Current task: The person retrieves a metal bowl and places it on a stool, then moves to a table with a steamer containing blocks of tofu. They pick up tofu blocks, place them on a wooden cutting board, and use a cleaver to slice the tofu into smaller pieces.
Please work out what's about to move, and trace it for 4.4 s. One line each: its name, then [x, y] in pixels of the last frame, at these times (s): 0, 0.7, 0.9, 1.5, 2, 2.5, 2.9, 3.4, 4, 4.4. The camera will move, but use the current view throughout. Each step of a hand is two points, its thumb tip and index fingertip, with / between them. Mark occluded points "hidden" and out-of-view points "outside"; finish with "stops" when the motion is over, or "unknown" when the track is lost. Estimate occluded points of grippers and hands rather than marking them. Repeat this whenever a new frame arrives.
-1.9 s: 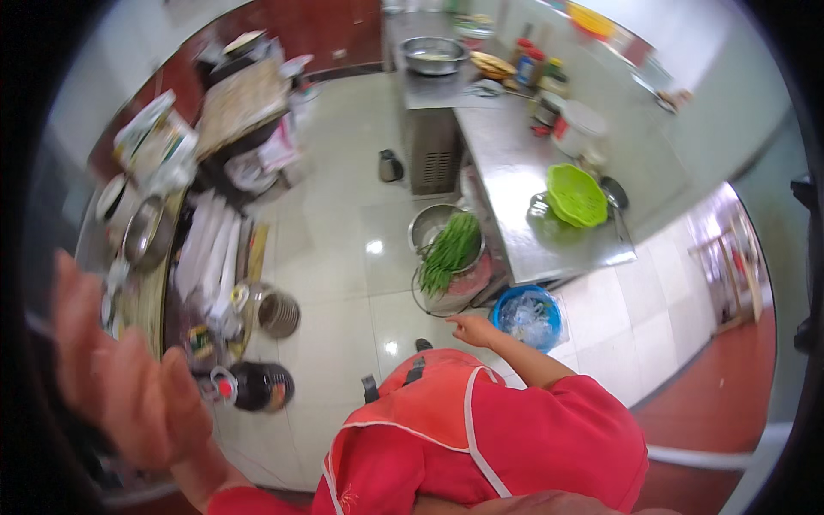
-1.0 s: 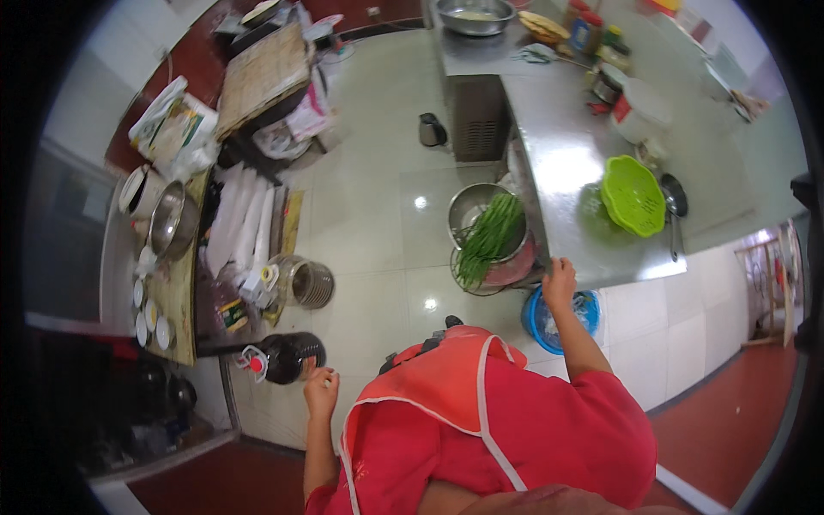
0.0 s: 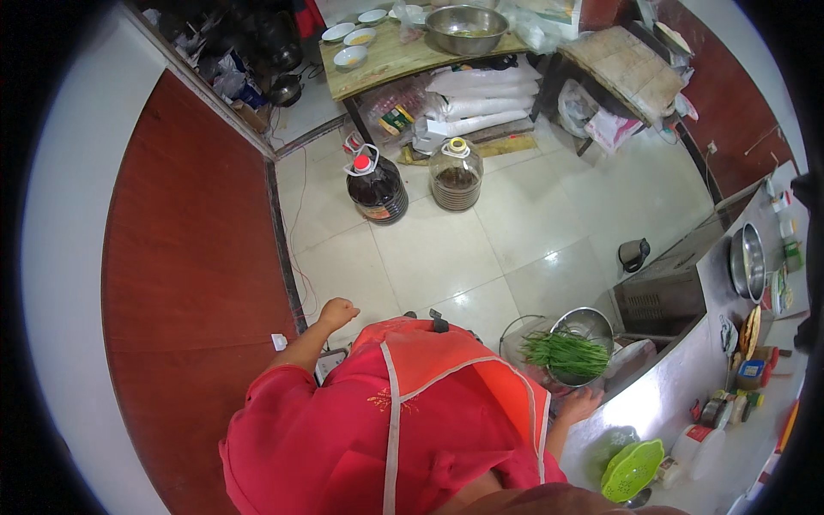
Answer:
left hand: [358, 311]/[350, 317] [336, 310]/[338, 306] [319, 303]/[320, 300] [262, 257]/[262, 256] [241, 247]/[240, 245] [238, 165]/[241, 165] [241, 142]/[244, 141] [247, 84]/[249, 84] [264, 67]/[265, 69] [267, 52]/[269, 53]
right hand: [583, 395]/[589, 390] [538, 368]/[538, 367] [517, 343]/[517, 344] [420, 201]/[425, 202] [315, 130]/[315, 132] [322, 111]/[324, 114] [283, 63]/[286, 64] [302, 40]/[306, 41] [326, 7]/[328, 9] [327, 3]/[328, 5]

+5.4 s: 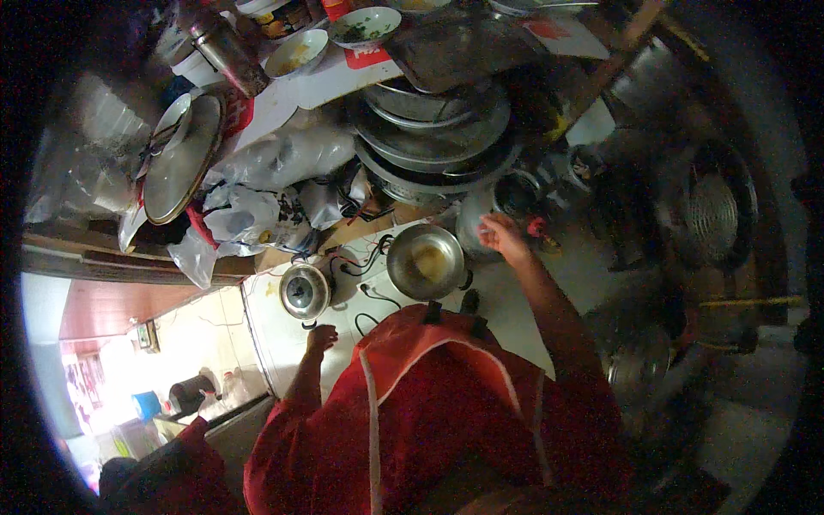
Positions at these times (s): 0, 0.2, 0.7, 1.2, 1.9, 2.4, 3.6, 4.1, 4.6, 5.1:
large metal basin: [431, 139] [431, 139] [431, 139] [431, 139] [433, 144] [429, 141] [389, 200] [378, 306] [396, 389] [348, 444]
stack of metal steamer pans: [425, 97] [425, 97] [425, 97] [435, 119] [465, 112] [498, 121] [571, 159] [495, 127] [439, 127] [445, 106]
left hand: [328, 326]/[333, 326] [351, 351]/[353, 343] [365, 381]/[364, 378] [404, 302]/[406, 299] [428, 173]/[427, 170] [423, 174]/[420, 177] [342, 306]/[340, 301] [399, 414]/[399, 414] [454, 446]/[455, 449] [416, 472]/[418, 473]
right hand: [485, 218]/[482, 221] [473, 164]/[472, 168] [457, 122]/[455, 127] [469, 124]/[463, 131] [519, 116]/[514, 123] [568, 131]/[559, 139] [627, 235]/[627, 235] [548, 150]/[543, 153] [488, 137]/[485, 141] [475, 159]/[473, 162]

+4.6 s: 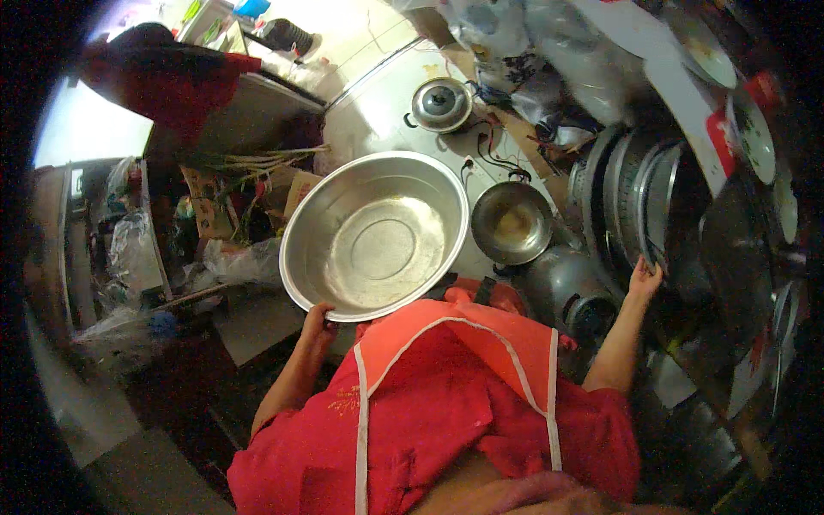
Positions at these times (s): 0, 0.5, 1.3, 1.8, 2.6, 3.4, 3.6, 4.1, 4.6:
large metal basin: [375, 236] [295, 202] [292, 9] outside outside outside outside outside outside
stack of metal steamer pans: [659, 206] [684, 212] hidden hidden hidden hidden hidden hidden hidden
left hand: [333, 306]/[330, 307] [296, 275]/[296, 277] [295, 75]/[297, 81] [293, 25]/[297, 29] outside outside outside outside outside
right hand: [658, 262]/[653, 258] [637, 254]/[632, 251] [417, 24]/[418, 33] outside outside outside outside outside outside

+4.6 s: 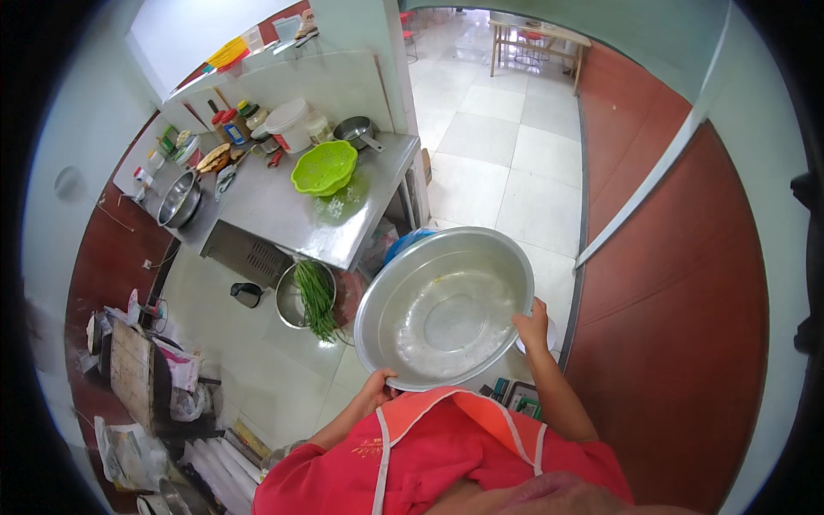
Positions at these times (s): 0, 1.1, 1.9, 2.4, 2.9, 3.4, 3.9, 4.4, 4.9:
large metal basin: [444, 309] [504, 126] [486, 62] [463, 43] [447, 27] [431, 22] [420, 15] [408, 20] [399, 27]
left hand: [396, 372]/[398, 374] [467, 174]/[467, 176] [458, 90]/[456, 91] [448, 60]/[448, 63] [431, 41]/[431, 44] [420, 33]/[421, 34] [401, 27]/[401, 31] [392, 50]/[393, 52] [396, 41]/[398, 43]
right hand: [517, 316]/[523, 301] [560, 167]/[559, 163] [525, 87]/[526, 86] [495, 57]/[494, 57] [474, 43]/[473, 46] [454, 31]/[453, 34] [439, 24]/[439, 27] [422, 26]/[422, 28] [416, 34]/[416, 35]

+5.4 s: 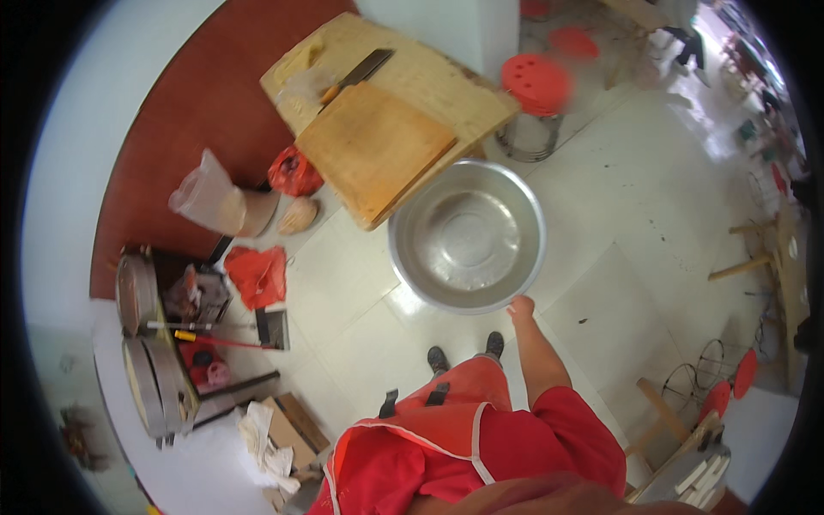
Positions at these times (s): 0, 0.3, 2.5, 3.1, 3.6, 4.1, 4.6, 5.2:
left hand: [375, 431]/[380, 431] [366, 393]/[370, 394] [539, 455]/[546, 449] [648, 511]/[652, 501] [645, 509]/[645, 503] [640, 498]/[640, 494] [650, 502]/[648, 499] [648, 504]/[651, 496]
right hand: [510, 298]/[512, 293] [516, 329]/[512, 330] outside/[506, 513] outside [632, 511]/[659, 509] [636, 503]/[664, 496] [642, 505]/[666, 496] outside

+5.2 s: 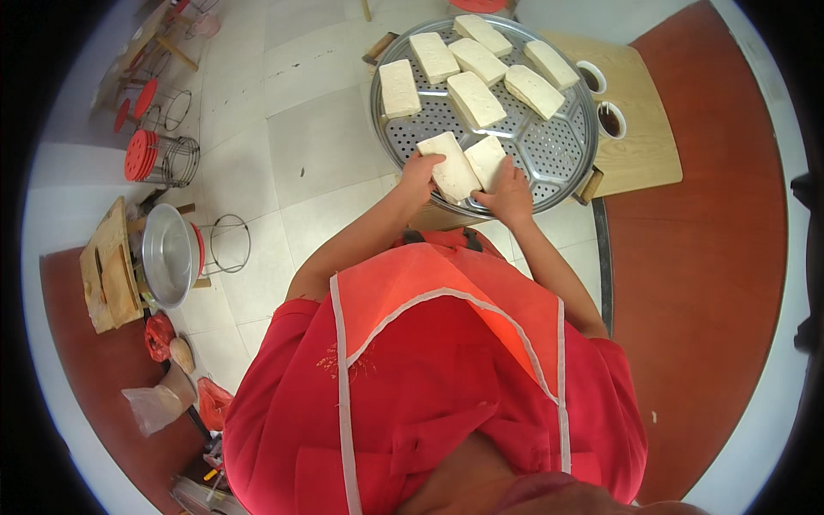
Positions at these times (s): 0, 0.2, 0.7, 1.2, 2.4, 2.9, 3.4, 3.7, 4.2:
tofu block: [448, 166] [445, 166] [446, 164] [440, 171] [433, 158] [435, 168] stops
tofu block: [487, 161] [486, 161] [495, 163] [451, 159] [446, 154] stops
tofu block: [475, 99] [475, 99] [475, 99] [472, 99] [451, 130] [453, 145] [456, 142] stops
tofu block: [478, 61] [478, 61] [478, 61] [478, 61] [478, 61] [478, 61] [473, 58] [470, 62] [486, 88]
left hand: [441, 156]/[438, 149] [437, 153]/[436, 147] [426, 143]/[437, 148] [442, 151]/[443, 146] [428, 131]/[440, 131] [430, 145]/[424, 141] [433, 144]/[431, 139] stops
right hand: [478, 194]/[512, 157] [483, 193]/[509, 151] [493, 170]/[490, 153] [461, 132]/[487, 99] [457, 157]/[459, 119] [518, 108]/[531, 74] [476, 87]/[492, 54] [465, 85]/[486, 61] [492, 103]/[489, 85]

